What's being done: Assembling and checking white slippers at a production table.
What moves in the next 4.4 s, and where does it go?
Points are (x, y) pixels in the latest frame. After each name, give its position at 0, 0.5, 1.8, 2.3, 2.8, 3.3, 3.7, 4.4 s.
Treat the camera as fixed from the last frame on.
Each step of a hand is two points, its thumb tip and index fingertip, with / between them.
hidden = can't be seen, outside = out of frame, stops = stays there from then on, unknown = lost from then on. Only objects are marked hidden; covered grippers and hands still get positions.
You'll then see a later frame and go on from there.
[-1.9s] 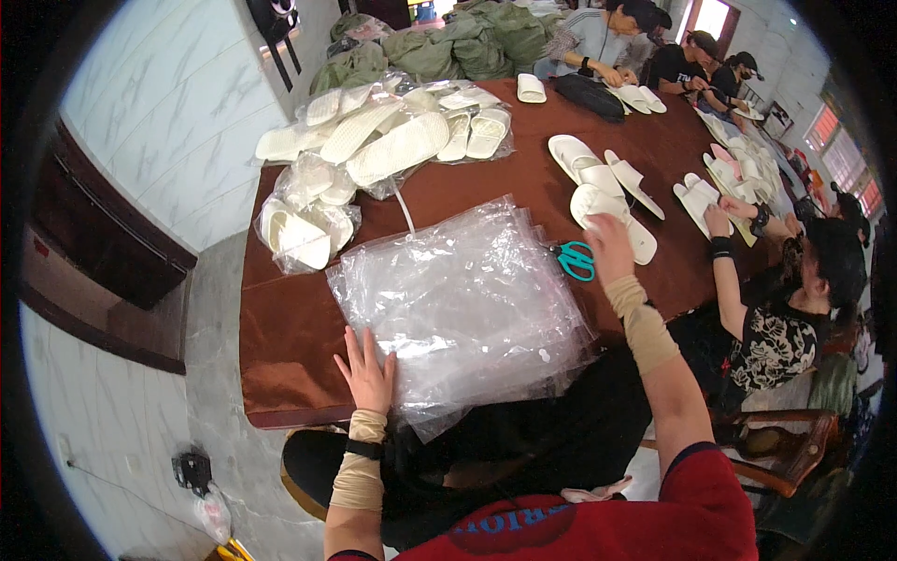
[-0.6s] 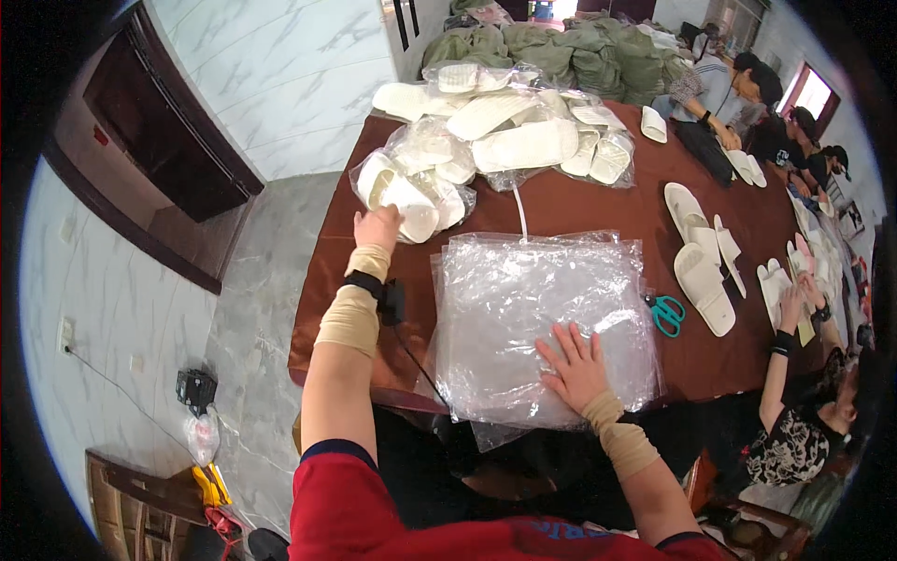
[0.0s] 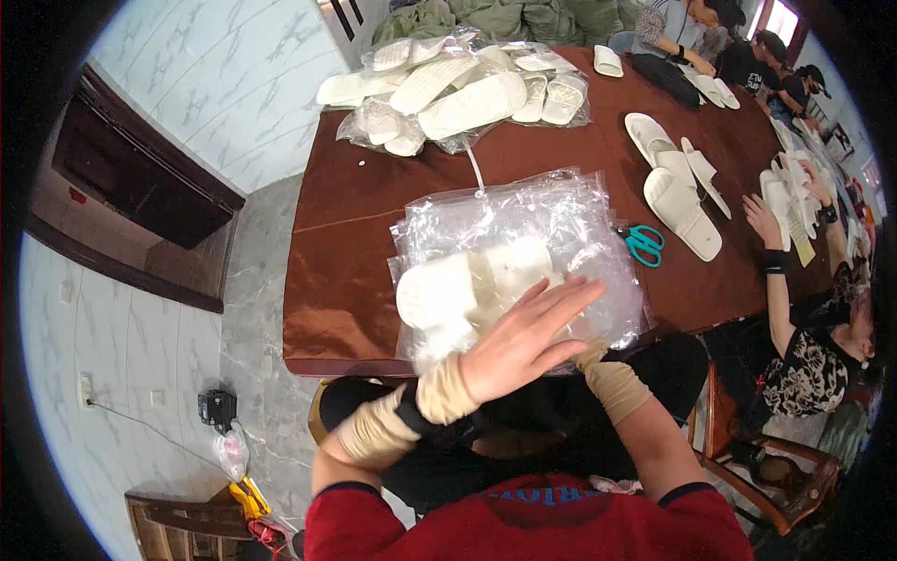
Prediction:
pair of white slippers: (467, 292) (517, 321) (529, 291) (526, 277) (535, 271) (700, 165) (680, 147) (680, 147)
clear plastic bag: (484, 288) (514, 322) (529, 296) (515, 282) (519, 277) hidden hidden hidden
left hand: (567, 327)/(582, 276) (447, 282)/(442, 280) (453, 283)/(449, 258) (453, 278)/(447, 253) (447, 285)/(444, 260) (452, 283)/(448, 258) (452, 280)/(447, 254) (429, 141)/(453, 115)
right hand: (528, 318)/(519, 286) (572, 281)/(539, 274) (592, 296)/(599, 289) (582, 265)/(590, 257) (591, 225)/(607, 216) (745, 135)/(759, 136) (552, 269)/(541, 230) (557, 288)/(551, 250)

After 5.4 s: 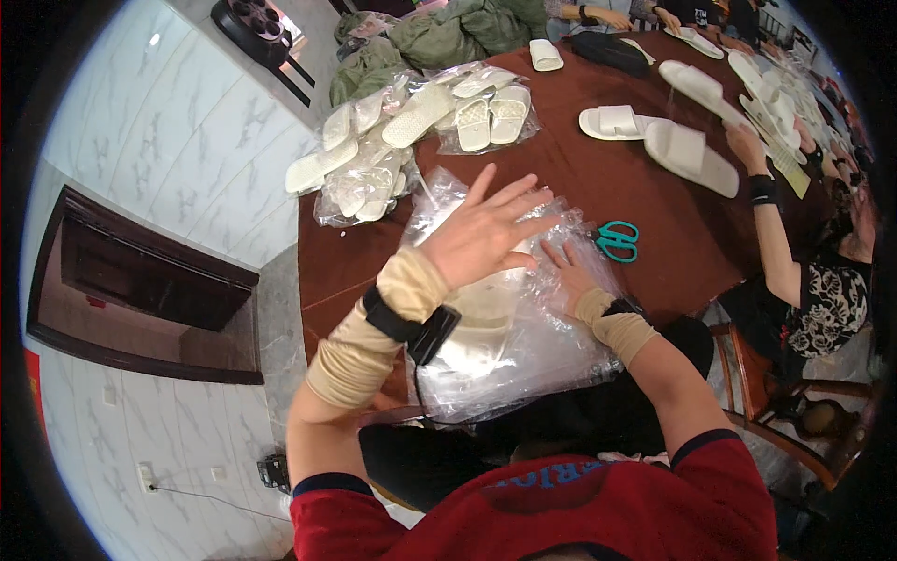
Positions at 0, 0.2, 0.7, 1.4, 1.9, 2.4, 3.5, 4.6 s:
pair of white slippers: (479, 295) (483, 287) (477, 284) (478, 311) (478, 311) (481, 313) (495, 298) (638, 171)
clear plastic bag: (486, 288) (495, 283) (489, 288) (488, 314) (484, 326) (478, 322) (463, 327) hidden
left hand: (515, 241)/(539, 217) (429, 275)/(414, 252) (500, 337)/(484, 308) (496, 366)/(483, 334) (489, 358)/(462, 324) (488, 356)/(463, 325) (442, 337)/(427, 315) (446, 341)/(435, 319)
right hand: (540, 300)/(528, 271) (536, 296)/(527, 267) (540, 294)/(529, 267) (595, 244)/(589, 231) (622, 307)/(623, 301) (559, 283)/(564, 272) (539, 274)/(542, 259) (572, 190)/(562, 170)

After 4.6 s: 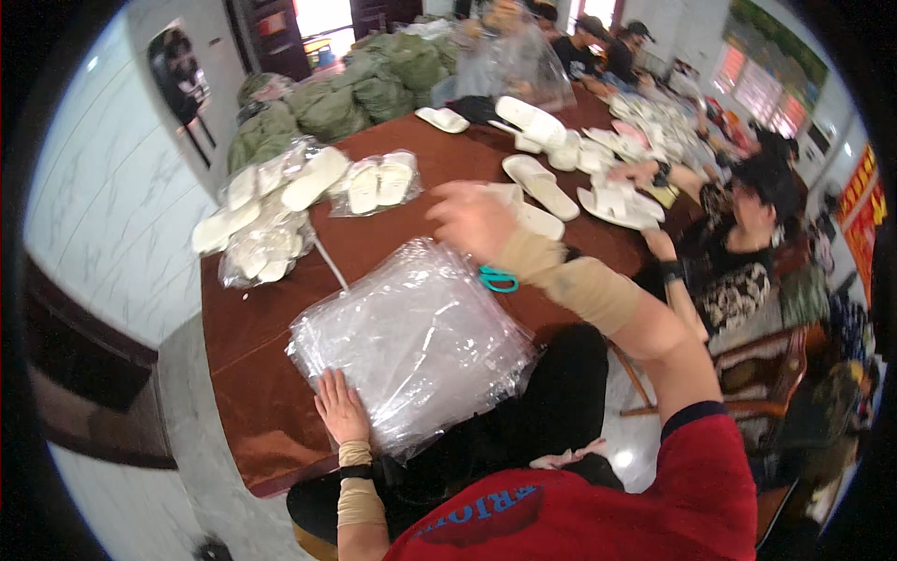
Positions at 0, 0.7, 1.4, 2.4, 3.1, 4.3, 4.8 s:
pair of white slippers: (378, 184) (378, 184) (378, 184) (378, 161) (366, 341) (389, 362) (387, 362)
clear plastic bag: (377, 187) (377, 187) (377, 187) (391, 157) (384, 329) (412, 344) (411, 349)
right hand: (458, 226)/(448, 211) (309, 429)/(307, 419) (324, 365)/(325, 354) (395, 131)/(399, 131) (419, 254)/(424, 249) (467, 269)/(468, 273) (479, 293)/(471, 296)

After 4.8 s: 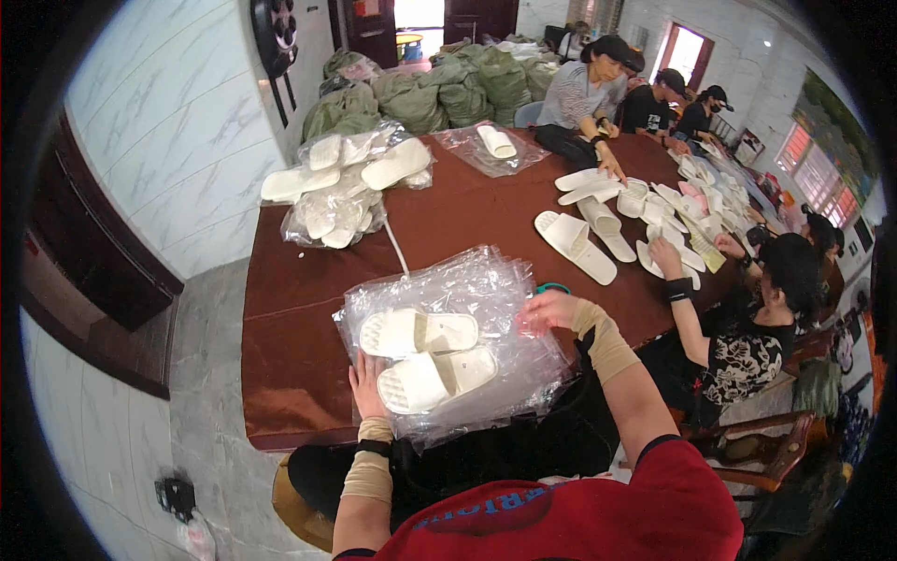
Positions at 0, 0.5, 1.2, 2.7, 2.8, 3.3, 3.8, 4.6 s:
clear plastic bag: (451, 351) (443, 357) (435, 356) (445, 361) (444, 361) (442, 355) (445, 359) (429, 365)
left hand: (394, 376)/(380, 359) (394, 380)/(379, 364) (398, 378)/(384, 362) (395, 376)/(383, 362) (395, 375)/(383, 361) (398, 375)/(384, 354) (399, 375)/(383, 350) (371, 392)/(365, 387)
right hand: (529, 313)/(520, 315) (478, 341)/(466, 337) (467, 348)/(472, 311) (472, 358)/(464, 344) (472, 353)/(465, 339) (481, 355)/(473, 337) (475, 365)/(465, 343) (478, 336)/(468, 317)

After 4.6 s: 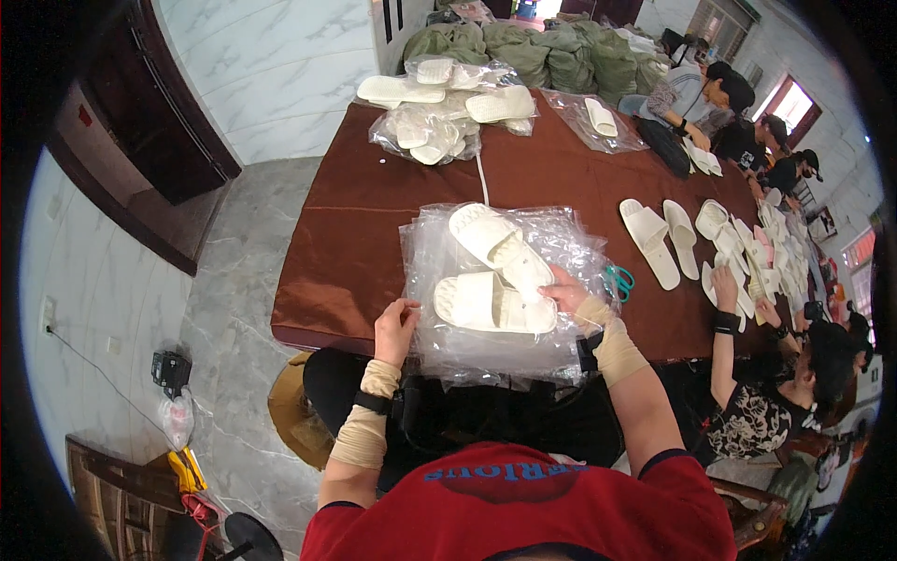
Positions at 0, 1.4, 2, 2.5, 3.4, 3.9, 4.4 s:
pair of white slippers: (496, 276) (677, 246) (532, 280) (521, 283) stops
teal scissors: (617, 282) (617, 282) (617, 282) (618, 280) (525, 322) (535, 314) (608, 291)
clear plastic bag: (484, 302) (509, 300) hidden hidden hidden hidden hidden
left hand: (415, 311)/(411, 304) (431, 283)/(429, 259) (446, 274)/(444, 250) (426, 276)/(424, 255) (454, 278)/(453, 276) (420, 267)/(420, 263) (258, 380)/(253, 375)
right hand: (539, 289)/(533, 268) (707, 272)/(714, 242) (566, 294)/(572, 278) (616, 291)/(617, 273) (533, 310)/(502, 316) (527, 306)/(516, 300) (607, 296)/(616, 287)

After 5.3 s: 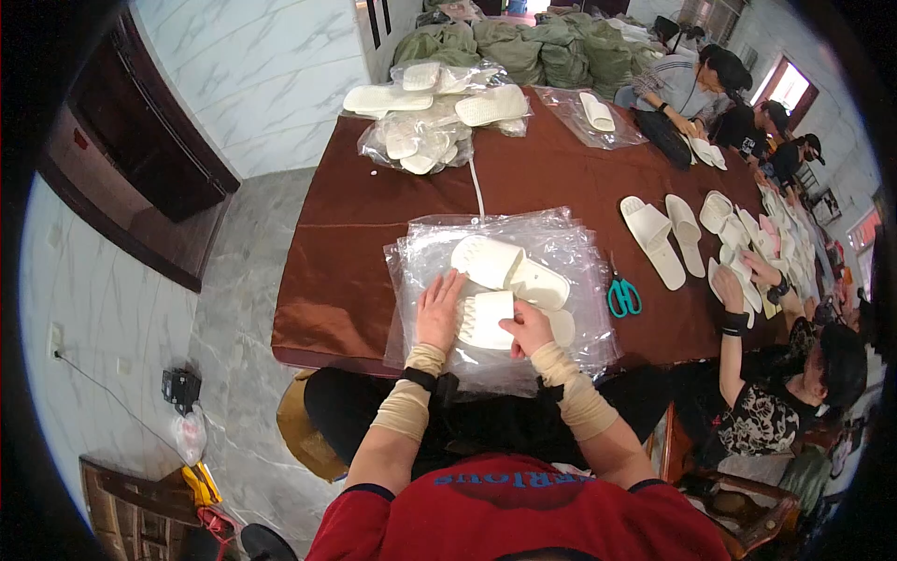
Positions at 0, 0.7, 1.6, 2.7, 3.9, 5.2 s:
pair of white slippers: (505, 296) (507, 280) hidden (626, 176) (626, 176) hidden
pair of white slippers in clear bag: hidden hidden hidden (502, 245) (489, 306) (490, 304)
left hand: (451, 302)/(456, 275) (452, 305)/(459, 272) (460, 314)/(452, 285) (463, 307)/(457, 284) (439, 300)/(438, 282) (428, 295)/(426, 277)
right hand: (502, 322)/(505, 310) (543, 313)/(535, 298) (527, 118)/(518, 90) (577, 216)/(570, 202) (576, 284)/(568, 287) (544, 281)/(542, 269)

